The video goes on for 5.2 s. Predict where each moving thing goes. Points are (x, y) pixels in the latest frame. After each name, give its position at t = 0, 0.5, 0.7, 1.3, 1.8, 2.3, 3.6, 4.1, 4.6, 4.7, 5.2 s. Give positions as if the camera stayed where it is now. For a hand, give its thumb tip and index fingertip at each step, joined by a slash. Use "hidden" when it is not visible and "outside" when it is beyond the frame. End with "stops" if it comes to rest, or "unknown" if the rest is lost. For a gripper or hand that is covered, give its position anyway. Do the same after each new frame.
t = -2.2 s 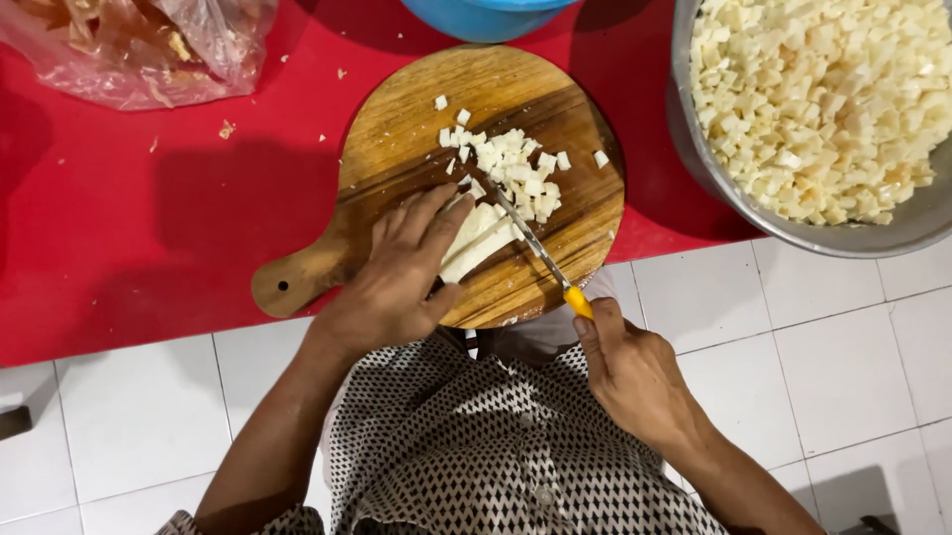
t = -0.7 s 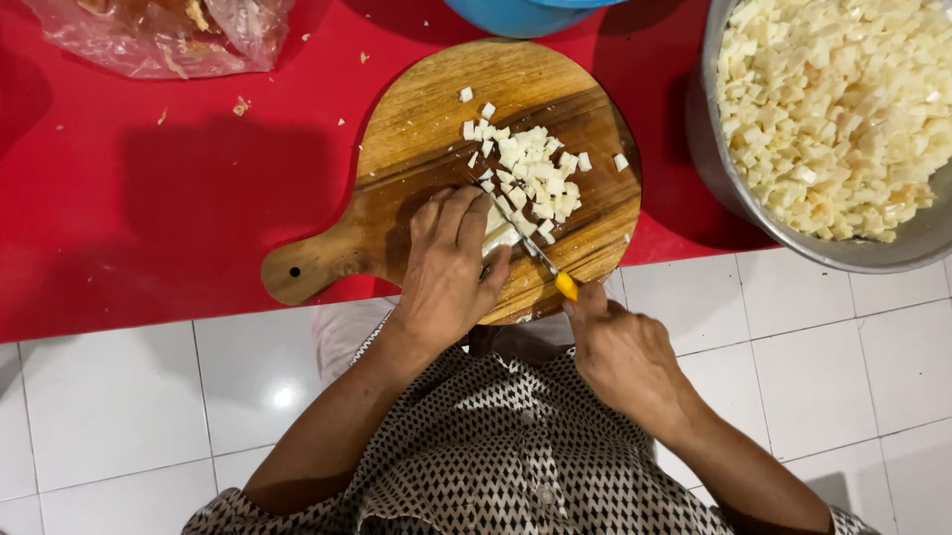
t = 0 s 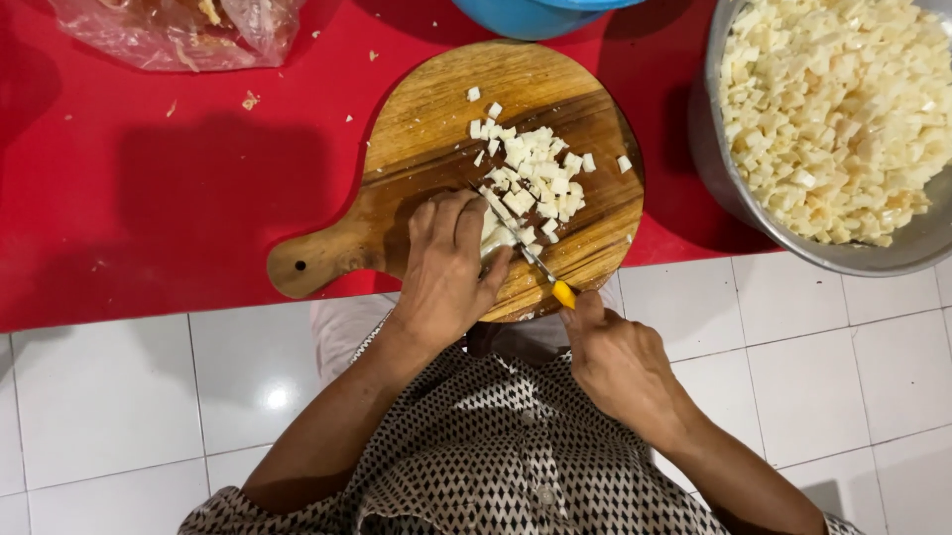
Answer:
yellow-handled knife: (543, 269) (548, 267) (536, 274) (533, 268) (534, 265) (522, 273) (527, 292) (524, 288) (529, 264) (538, 260) (558, 253)
left hand: (506, 248)/(487, 205) (494, 259)/(474, 204) (496, 258)/(474, 210) (488, 262)/(466, 211) (486, 269)/(464, 214) (479, 267)/(458, 226) (476, 275)/(447, 243) (475, 264)/(447, 243) (453, 257)/(448, 235) (423, 244)/(428, 219) (433, 214)/(418, 205)
right hand: (569, 317)/(577, 319) (579, 318)/(579, 325) (564, 328)/(572, 330) (565, 321)/(571, 320) (559, 312)/(569, 313) (548, 320)/(560, 322) (564, 331)/(566, 337) (560, 330)/(572, 329) (566, 307)/(575, 312) (575, 304)/(581, 312) (594, 303)/(599, 307)

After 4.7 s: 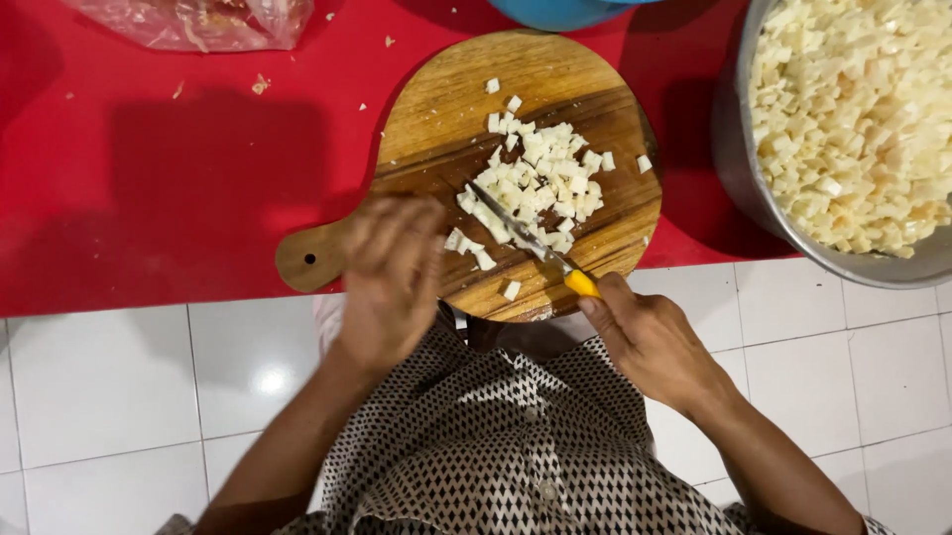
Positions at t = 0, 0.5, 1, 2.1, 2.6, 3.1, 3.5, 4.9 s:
yellow-handled knife: (553, 259) (574, 252) (573, 303) (608, 288) (601, 293) (914, 181) (887, 123) hidden
round wooden cutting board: (515, 177) (515, 177) (515, 177) (515, 177) (453, 206) (409, 147) (635, 10) outside
bunch of chopped white vegetable pieces: (535, 186) (535, 186) (535, 186) (535, 186) (474, 212) (428, 149) (690, 12) outside
left hand: (439, 239)/(445, 213) (450, 209)/(434, 199) (419, 248)/(436, 222) (411, 238)/(416, 183) (310, 294)/(290, 271) (241, 314)/(219, 266) (441, 153)/(408, 66) outside
right hand: (590, 304)/(595, 312) (610, 304)/(613, 308) (617, 349)/(627, 342) (644, 347)/(658, 339) (639, 345)/(633, 337) (935, 254)/(945, 267) (941, 167)/(930, 168) outside

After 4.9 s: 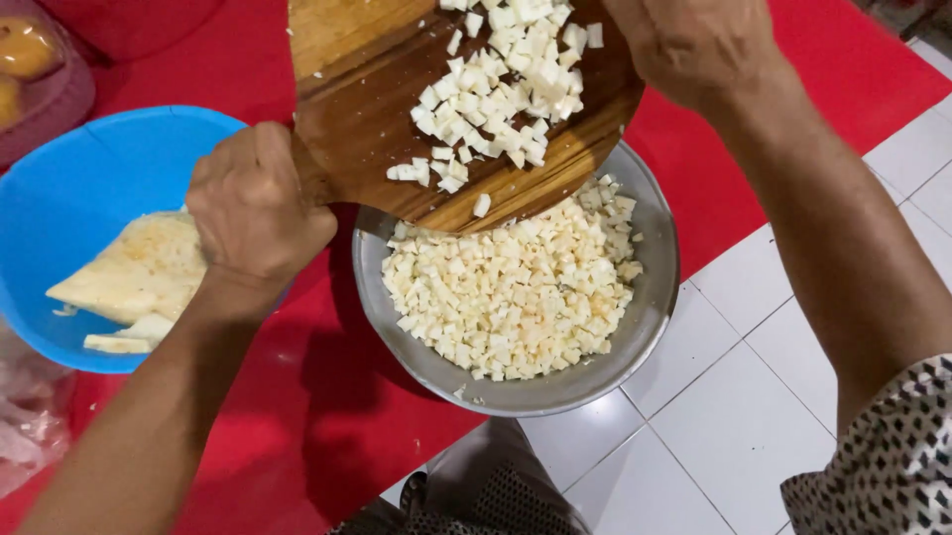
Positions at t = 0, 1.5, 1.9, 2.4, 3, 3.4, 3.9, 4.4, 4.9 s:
yellow-handled knife: hidden (560, 209) (534, 190) (573, 221) (648, 203) (653, 63) (649, 240) (688, 225) (694, 293)
round wooden cutting board: (464, 74) (475, 71) (496, 66) (467, 58) (405, 70) (429, 118) (324, 171) (130, 442) (279, 469)
left hand: (284, 192)/(278, 172) (312, 182)/(293, 162) (318, 177)/(303, 164) (302, 186)/(283, 160) (266, 246)/(238, 198) (253, 252)/(230, 211) (164, 328)/(105, 288) outside outside
right hand: (619, 3)/(645, 5) (620, 208)/(627, 185) (587, 193)/(611, 174) (616, 226)/(645, 201) (710, 211)/(721, 207) (713, 98)/(735, 96) (706, 260)/(723, 253) (716, 262)/(735, 272) (676, 357)/(694, 370)

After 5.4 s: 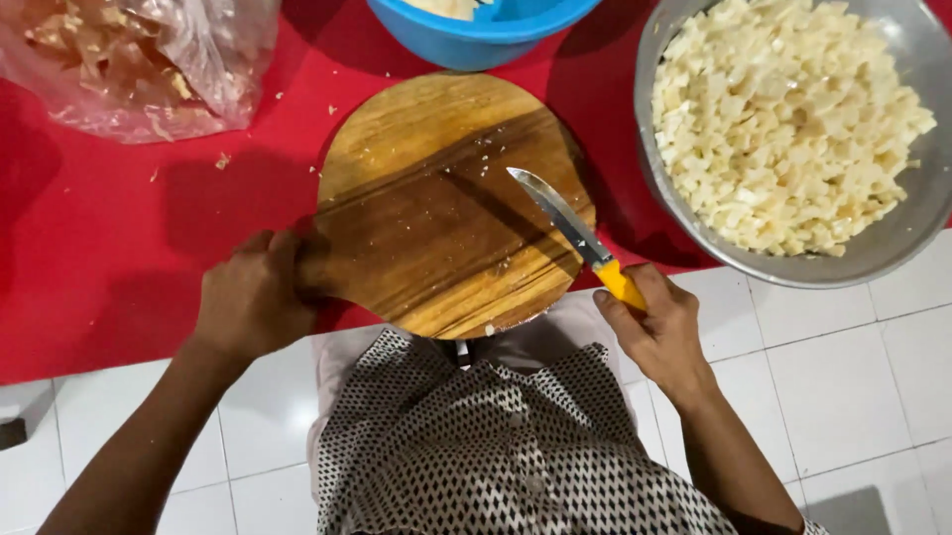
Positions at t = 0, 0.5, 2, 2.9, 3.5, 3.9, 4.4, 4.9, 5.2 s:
yellow-handled knife: (586, 244) (571, 244) (575, 243) (593, 251) (596, 239) (599, 235) (605, 220) (582, 243) (558, 230)
large rounded pale vegetable chunk: (443, 6) hidden (436, 23) outside outside outside outside (457, 186) (461, 175)
left hand: (310, 308)/(299, 243) (487, 327)/(495, 312) outside outside outside outside outside (436, 177)/(436, 125) (454, 161)/(455, 107)
right hand: (605, 293)/(616, 282) (581, 288)/(593, 280) (573, 275)/(594, 279) (576, 279)/(580, 279) (577, 272)/(574, 263) (580, 269)/(583, 263) (583, 261)/(596, 261) (578, 298)/(585, 275) (573, 282)/(561, 271)

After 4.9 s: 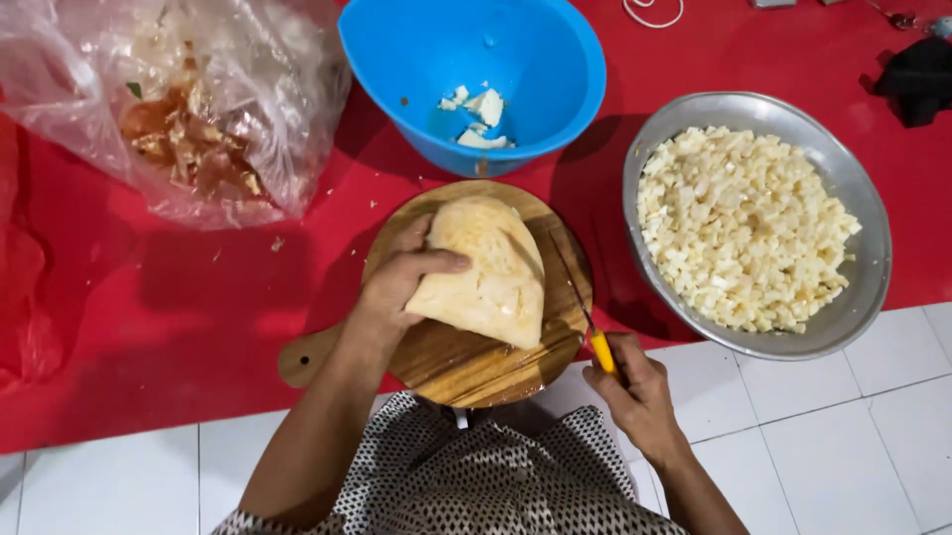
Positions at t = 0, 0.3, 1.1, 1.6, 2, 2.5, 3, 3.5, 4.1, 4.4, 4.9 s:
yellow-handled knife: (589, 321) (569, 310) (509, 270) (506, 269) (506, 271) (543, 310) (541, 322) (531, 310) (535, 313) (496, 339) (485, 343)
large rounded pale vegetable chunk: (483, 272) (485, 262) (485, 255) (492, 257) (496, 258) (495, 259) (499, 269) (512, 249) stops
pale cut vegetable block: hidden hidden hidden hidden hidden hidden hidden (478, 340) (474, 292) (471, 288) (466, 287)
pale cut vegetable block: hidden hidden hidden hidden hidden hidden hidden (426, 290) (429, 321) stops
left hand: (468, 265)/(466, 222) (482, 251)/(480, 207) (485, 330)/(431, 232) (473, 324)/(440, 235) (486, 310)/(445, 236) (494, 329)/(439, 234) (501, 281)/(452, 227) (442, 293)/(438, 256) (441, 344)/(420, 283) (450, 345)/(425, 280) (449, 340)/(425, 285)
right hand: (588, 371)/(592, 350) (584, 356)/(572, 346) (536, 307)/(553, 294) (538, 321)/(556, 302) (550, 326)/(557, 298) (579, 359)/(590, 333) (569, 371)/(588, 365) (552, 358)/(564, 349) (552, 367)/(568, 365) (514, 397)/(532, 395) (502, 391)/(517, 397)

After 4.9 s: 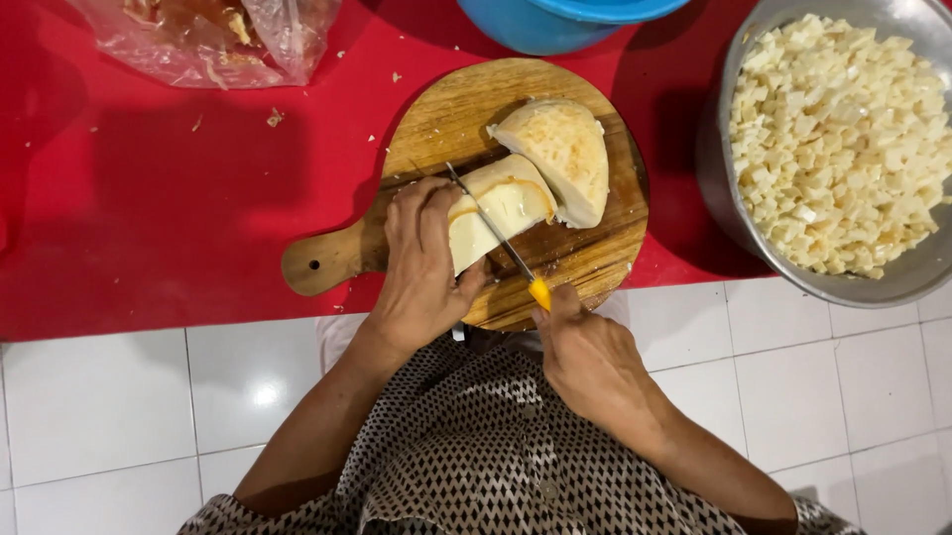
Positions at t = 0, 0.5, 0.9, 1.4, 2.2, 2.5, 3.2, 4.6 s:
yellow-handled knife: (519, 263) (530, 278) (568, 305) (600, 305) (560, 266) (562, 260) (556, 258) (550, 296)
pale cut vegetable block: (513, 195) (522, 201) (522, 201) (522, 201) (501, 213) (519, 210) (503, 225) (516, 239)
pale cut vegetable block: (466, 232) (438, 216) (496, 127) (523, 65) outside stops
left hand: (479, 256)/(461, 189) (465, 239)/(416, 172) (526, 169)/(480, 71) (535, 10)/outside (496, 255)/(472, 186) (530, 239)/(509, 163) (495, 199)/(493, 206) (527, 264)/(507, 211)
right hand: (536, 317)/(548, 323) (547, 328)/(563, 331) (590, 358)/(603, 348) (615, 357)/(625, 351) (574, 329)/(582, 322) (577, 324)/(580, 320) (572, 317)/(576, 317) (574, 356)/(578, 353)

